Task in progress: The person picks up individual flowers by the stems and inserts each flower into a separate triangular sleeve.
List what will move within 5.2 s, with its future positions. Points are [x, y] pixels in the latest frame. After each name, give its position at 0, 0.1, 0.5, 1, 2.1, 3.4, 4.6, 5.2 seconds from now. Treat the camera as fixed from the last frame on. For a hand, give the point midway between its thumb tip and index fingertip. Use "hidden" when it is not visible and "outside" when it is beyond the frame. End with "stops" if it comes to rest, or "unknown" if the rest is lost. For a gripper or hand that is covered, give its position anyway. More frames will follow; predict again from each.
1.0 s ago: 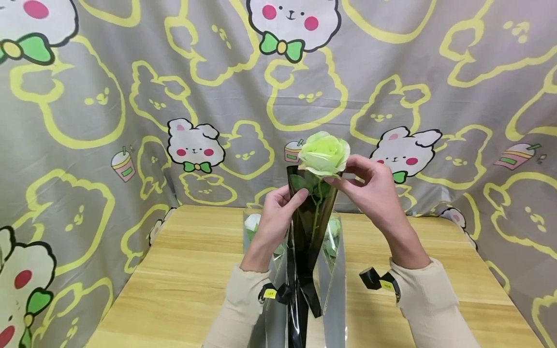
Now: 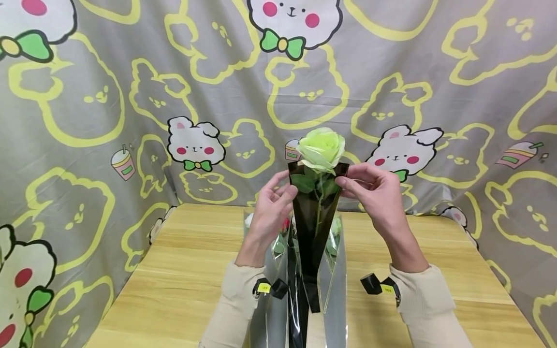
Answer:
light green rose: [320, 162] [320, 163] [323, 176] [320, 172] [315, 173] stops
right hand: [341, 180] [341, 181] [340, 176] [341, 176] [331, 183] [328, 194] [344, 174] [345, 175]

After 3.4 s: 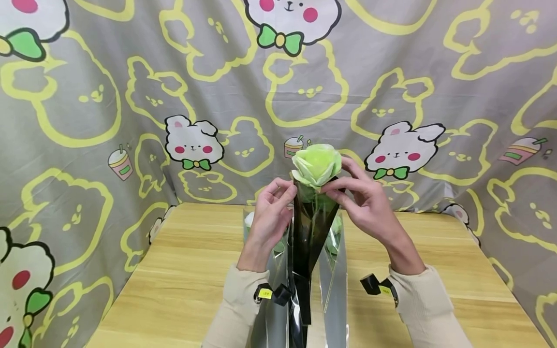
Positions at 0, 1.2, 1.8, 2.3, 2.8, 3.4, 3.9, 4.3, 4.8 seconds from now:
light green rose: [316, 176] [313, 171] [314, 173] [314, 172] [312, 167] [316, 164] [317, 165] [320, 170] [319, 169]
black triangular flower sleeve: [310, 238] [309, 232] [311, 228] [312, 226] [312, 219] [315, 210] [317, 209] [318, 210] [317, 205]
left hand: [295, 189] [293, 188] [293, 186] [292, 183] [290, 174] [292, 169] [294, 166] [295, 165] [297, 162]
right hand: [327, 194] [343, 173] [344, 174] [345, 170] [344, 160] [347, 152] [350, 149] stops

